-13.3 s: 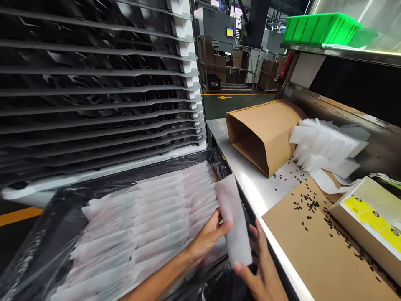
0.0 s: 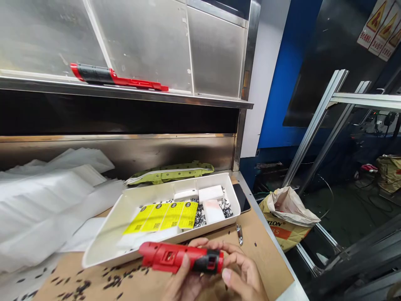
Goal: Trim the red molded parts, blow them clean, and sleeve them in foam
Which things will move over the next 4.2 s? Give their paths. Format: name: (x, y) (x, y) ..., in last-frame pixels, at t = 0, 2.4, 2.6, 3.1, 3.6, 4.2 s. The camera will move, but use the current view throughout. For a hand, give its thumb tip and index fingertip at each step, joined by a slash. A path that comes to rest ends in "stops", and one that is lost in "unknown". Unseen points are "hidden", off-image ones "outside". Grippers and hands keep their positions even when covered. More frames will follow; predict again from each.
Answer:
red and black molded housing: (182, 258) (184, 265) (185, 263) (188, 264) (187, 257) (172, 245)
left hand: (183, 252)/(200, 241) (184, 262)/(198, 249) (184, 263)/(197, 252) (187, 259)/(203, 254) (198, 261)/(195, 239) (182, 250)/(180, 237)
right hand: (228, 269)/(221, 270) outside/(210, 269) outside/(205, 268) outside/(195, 274) (253, 242)/(249, 237) (239, 233)/(240, 236)

